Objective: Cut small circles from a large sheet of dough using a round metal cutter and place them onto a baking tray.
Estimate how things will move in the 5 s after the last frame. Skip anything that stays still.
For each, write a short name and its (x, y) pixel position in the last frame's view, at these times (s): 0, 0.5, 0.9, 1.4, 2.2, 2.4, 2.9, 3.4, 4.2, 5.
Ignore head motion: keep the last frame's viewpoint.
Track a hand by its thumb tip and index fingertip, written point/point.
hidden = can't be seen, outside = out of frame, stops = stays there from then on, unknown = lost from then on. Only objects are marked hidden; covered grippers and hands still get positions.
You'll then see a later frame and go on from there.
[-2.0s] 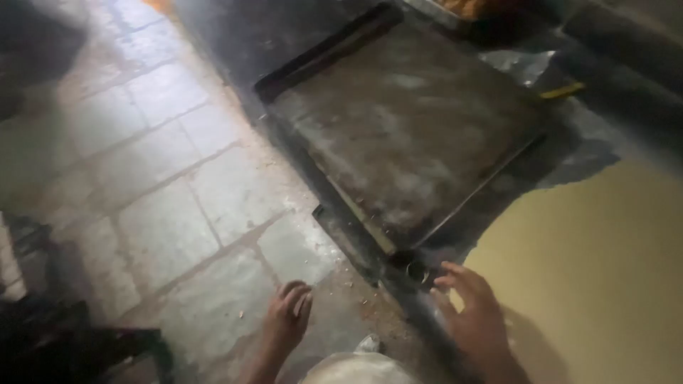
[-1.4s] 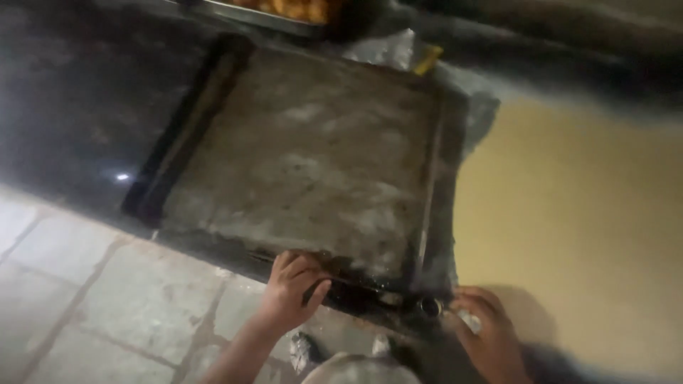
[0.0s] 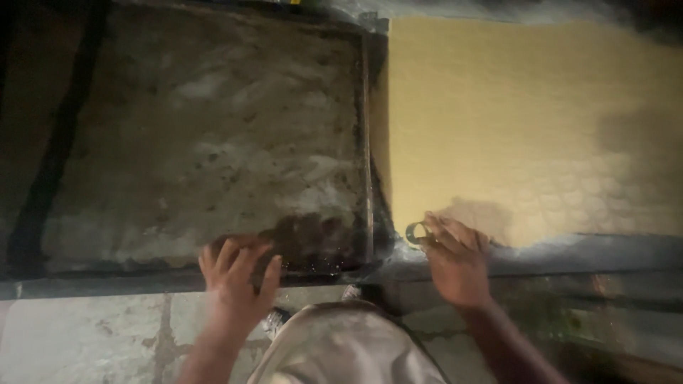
round metal cutter: (417, 233) (430, 222) (436, 214) (452, 233) (436, 223) (419, 216) (408, 211) (416, 189) (393, 195) (304, 227)
small dough circle: hidden (413, 235) (413, 235) (394, 241) (350, 254) (332, 247) (323, 254) stops
left hand: (273, 259)/(266, 244) (251, 283)/(228, 273) (289, 268)/(274, 250) (401, 249)/(412, 240) (348, 248)/(347, 228) (336, 251)/(338, 223) (310, 234)/(305, 214) (307, 239)/(304, 220) (351, 230)/(354, 220) (285, 245)/(286, 213)
right hand: (428, 251)/(422, 242) (439, 223)/(442, 222) (448, 219)/(444, 215) (463, 240)/(460, 226) (448, 228)/(445, 217) (429, 223)/(428, 214) (421, 218)/(414, 212) (427, 197)/(429, 193) (405, 207)/(401, 199) (332, 233)/(335, 235)

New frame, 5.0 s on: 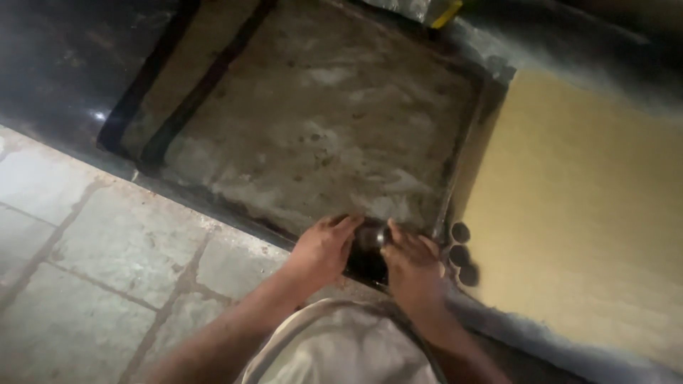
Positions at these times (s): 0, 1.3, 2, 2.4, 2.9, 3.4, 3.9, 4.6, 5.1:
round metal cutter: (374, 237) (453, 236) (487, 217) (497, 215) (463, 194) (475, 200) (502, 224) (524, 247) (505, 223)
small dough circle: hidden (440, 235) (340, 240) (334, 239) (339, 231) stops
small dough circle: hidden hidden hidden hidden hidden hidden (459, 218) (372, 216) (311, 214)
left hand: (347, 245)/(358, 217) (339, 231)/(342, 210) (341, 256)/(344, 218) (337, 254)/(338, 218) (336, 246)/(324, 206) (323, 227)/(319, 197) (428, 239)/(439, 228) (462, 234)/(461, 221) (308, 213)/(310, 200)
right hand: (396, 252)/(397, 255) (467, 231)/(459, 233) (498, 223)/(490, 229) (503, 224)/(502, 222) (478, 206)/(470, 198) (494, 201)/(477, 201) (512, 235)/(507, 238) (540, 261)/(529, 260) (520, 234)/(513, 226)

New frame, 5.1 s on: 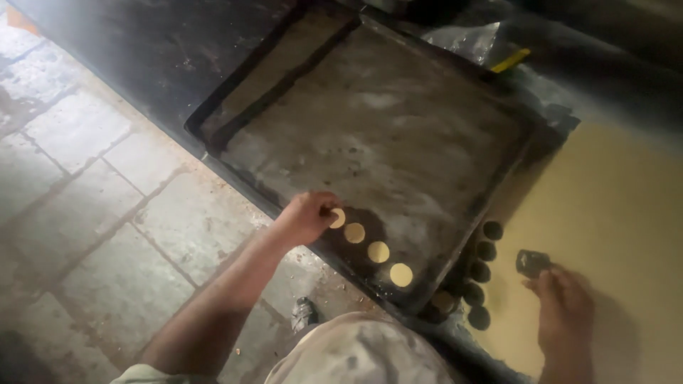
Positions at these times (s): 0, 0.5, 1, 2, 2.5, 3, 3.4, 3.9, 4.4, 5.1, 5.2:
round metal cutter: (533, 263) (519, 222) (503, 214) (374, 198) (544, 212) (511, 191) (503, 197) (311, 184) (529, 211) (522, 181) (535, 176)
small dough circle: hidden hidden hidden hidden hidden hidden (488, 194) (395, 190) (286, 185) (291, 182) (291, 182)
left hand: (335, 218)/(339, 207) (336, 232)/(343, 205) (340, 232)/(341, 199) (309, 220)/(319, 183) (308, 214)/(309, 189) (309, 211)/(310, 182) (300, 200)/(292, 171) (288, 198)/(293, 165) (295, 205)/(298, 172) (288, 197)/(286, 166) (290, 197)/(287, 163)
right hand: (547, 276)/(541, 268) (526, 232)/(529, 228) (509, 221)/(508, 217) (382, 209)/(383, 211) (531, 216)/(531, 218) (521, 195)/(521, 187) (519, 192)/(510, 194) (322, 194)/(322, 197) (508, 211)/(508, 223) (527, 182)/(528, 176) (540, 168)/(539, 179)

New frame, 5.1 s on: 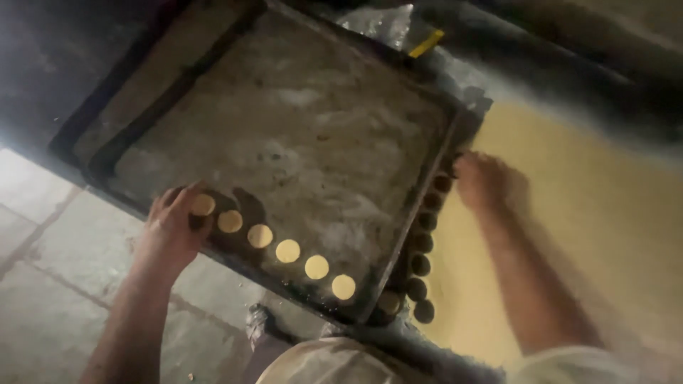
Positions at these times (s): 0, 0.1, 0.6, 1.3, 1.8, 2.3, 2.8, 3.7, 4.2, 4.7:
round metal cutter: (457, 165) (469, 159) (304, 195) (413, 165) (482, 147) (475, 151) (351, 157) hidden hidden hidden
dark metal baking tray: (283, 155) (283, 155) (283, 155) (283, 155) (283, 155) (283, 155) (283, 155) (283, 155) (283, 155) (260, 158)
small dough circle: hidden hidden (291, 196) (185, 194) (169, 193) stops
small dough circle: hidden hidden hidden hidden hidden (463, 152) (326, 214) (300, 202) (163, 166) (128, 181)
left hand: (209, 216)/(201, 181) (210, 218)/(200, 179) (196, 206)/(185, 164) (193, 215)/(180, 169) (164, 206)/(145, 170) (138, 213)/(122, 186) (215, 205)/(212, 180) (300, 201)/(300, 181) (168, 164)/(167, 148) (122, 146)/(117, 121)
right hand: (462, 166)/(462, 160) (472, 151)/(472, 161) (312, 187)/(308, 193) (419, 178)/(421, 190) (482, 151)/(489, 143) (494, 145)/(485, 149) (367, 152)/(356, 153) unknown

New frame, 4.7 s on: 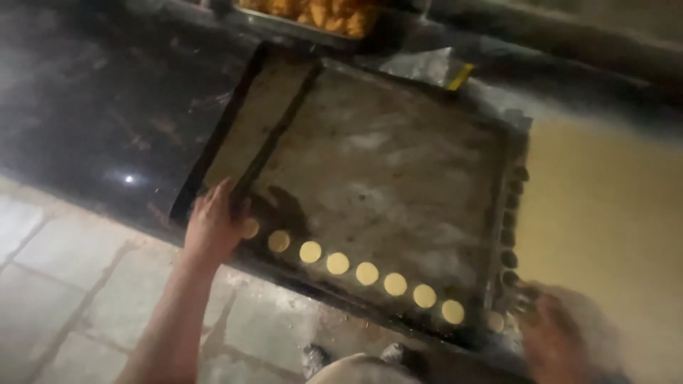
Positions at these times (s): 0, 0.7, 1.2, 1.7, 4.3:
round metal cutter: hidden (533, 272) (559, 325) (523, 353) (404, 315)
dark metal baking tray: (374, 197) (372, 187) (394, 186) stops
left hand: (247, 200)/(242, 180) (254, 219)/(230, 196) (403, 281)/(399, 256) (522, 322)/(526, 344) (415, 323)/(398, 290)

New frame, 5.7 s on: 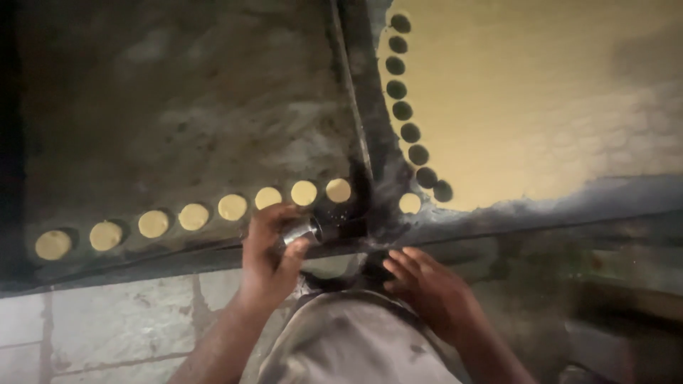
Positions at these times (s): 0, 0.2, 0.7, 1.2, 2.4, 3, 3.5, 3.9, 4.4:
round metal cutter: (301, 231) (343, 223) (439, 211) (469, 198) hidden (334, 151) (423, 139) (441, 171) (447, 159)
small dough circle: hidden hidden hidden hidden hidden (323, 156) (302, 150) stops
left hand: (305, 238)/(289, 209) (348, 230)/(335, 198) (388, 212)/(390, 204) (276, 190)/(266, 176) (275, 208)/(265, 191) (281, 176)/(273, 150) (303, 167)/(295, 126) (307, 165)/(299, 126) (312, 170)/(294, 122)
right hand: (397, 285)/(396, 259) (437, 271)/(419, 250) (450, 229)/(448, 219) (479, 218)/(474, 207) (354, 160)/(352, 157) (343, 155)/(341, 154) (431, 147)/(431, 141) (450, 184)/(444, 176) (457, 158)/(452, 158)

